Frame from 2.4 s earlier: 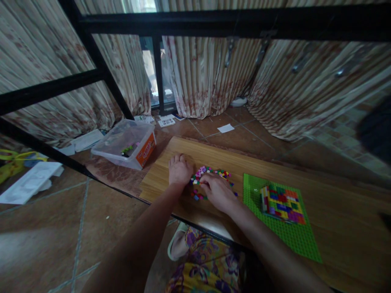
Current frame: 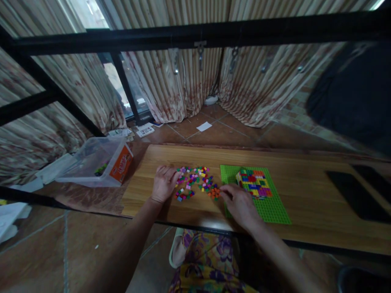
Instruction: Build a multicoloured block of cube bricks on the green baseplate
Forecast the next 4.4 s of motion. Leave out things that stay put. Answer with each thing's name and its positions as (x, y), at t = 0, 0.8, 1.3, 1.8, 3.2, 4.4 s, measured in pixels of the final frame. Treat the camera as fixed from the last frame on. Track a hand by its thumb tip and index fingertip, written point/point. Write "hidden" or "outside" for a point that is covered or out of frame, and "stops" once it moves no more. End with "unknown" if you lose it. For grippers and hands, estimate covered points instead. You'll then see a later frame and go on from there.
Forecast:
small blue cube brick: hidden hidden hidden hidden (279, 210) (264, 171)
left hand: (181, 172)/(180, 173) (216, 245)/(220, 251) (179, 182)/(181, 181) (174, 197)/(179, 196) (215, 206)/(217, 202) (221, 207)/(224, 204)
right hand: (223, 191)/(218, 193) (209, 230)/(207, 238) (191, 181)/(188, 185) (182, 201)/(179, 201) (283, 214)/(274, 206) (266, 172)/(259, 169)

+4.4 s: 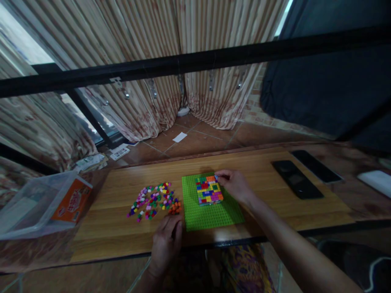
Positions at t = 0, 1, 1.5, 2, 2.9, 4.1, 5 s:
small orange cube brick: hidden hidden (196, 233) (225, 250) hidden (232, 210) (211, 186)
left hand: (179, 225)/(183, 220) (178, 224)/(181, 218) (196, 236)/(197, 221) (200, 246)/(198, 227) (213, 241)/(214, 225) stops
right hand: (218, 179)/(213, 176) (218, 179)/(217, 176) (201, 243)/(192, 233) (225, 258)/(222, 249) (272, 262)/(262, 251) (234, 213)/(235, 207) (213, 186)/(210, 190)

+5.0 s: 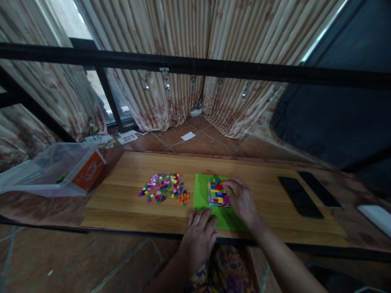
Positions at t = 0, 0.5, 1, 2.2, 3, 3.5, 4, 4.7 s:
small orange cube brick: hidden hidden hidden hidden (187, 195) (232, 188) (224, 183) (227, 185)
right hand: (225, 185)/(220, 188) (226, 185)/(224, 185) (227, 190)/(221, 186) (216, 204)/(211, 200) (191, 193)/(186, 196) (234, 190)/(230, 190) (229, 185)/(222, 184) (232, 190)/(224, 186)

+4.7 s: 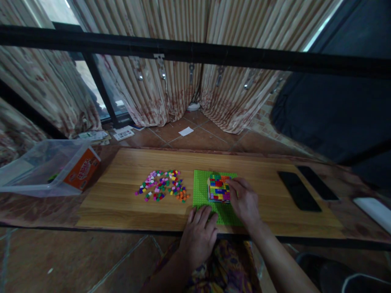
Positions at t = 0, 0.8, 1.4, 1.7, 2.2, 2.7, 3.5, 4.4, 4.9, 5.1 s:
small orange cube brick: hidden hidden (186, 196) (186, 196) (227, 189) (228, 181) (229, 182) hidden hidden hidden
right hand: (232, 186)/(224, 182) (235, 186)/(230, 181) (190, 199)/(184, 201) (189, 198)/(185, 201) (229, 192)/(227, 190) (231, 182)/(228, 182) (233, 185)/(228, 183) (233, 189)/(228, 185) (190, 200)/(183, 203) (187, 200)/(182, 205)

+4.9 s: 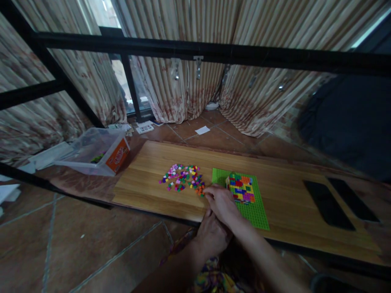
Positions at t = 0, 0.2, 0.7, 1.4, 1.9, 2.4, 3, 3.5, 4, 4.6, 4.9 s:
small orange cube brick: (203, 193) (202, 193) (236, 189) (250, 180) (253, 179) (251, 178) hidden hidden hidden hidden hidden
small orange cube brick: hidden hidden hidden hidden hidden hidden hidden hidden (202, 186) (257, 181) (254, 179)
right hand: (208, 194)/(201, 196) (205, 194)/(200, 198) (238, 192)/(233, 190) (253, 182)/(248, 182) (256, 180)/(251, 180) (252, 178)/(251, 178) (259, 177)/(257, 178) (205, 188)/(200, 188) (205, 186)/(200, 188) (258, 183)/(255, 182) (252, 180)/(250, 179)

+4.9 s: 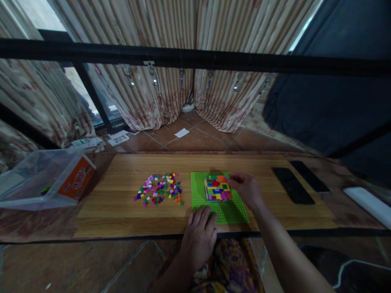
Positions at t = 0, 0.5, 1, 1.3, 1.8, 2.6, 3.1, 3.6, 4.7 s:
small orange cube brick: hidden hidden hidden hidden hidden hidden hidden (179, 199) (219, 180)
right hand: (227, 179)/(227, 178) (229, 177)/(229, 179) (226, 178)/(228, 179) (226, 178)/(227, 180) (211, 184)/(209, 183) (171, 199)/(169, 199) (185, 193)/(179, 195) (183, 197)/(177, 202) (221, 182)/(216, 184)

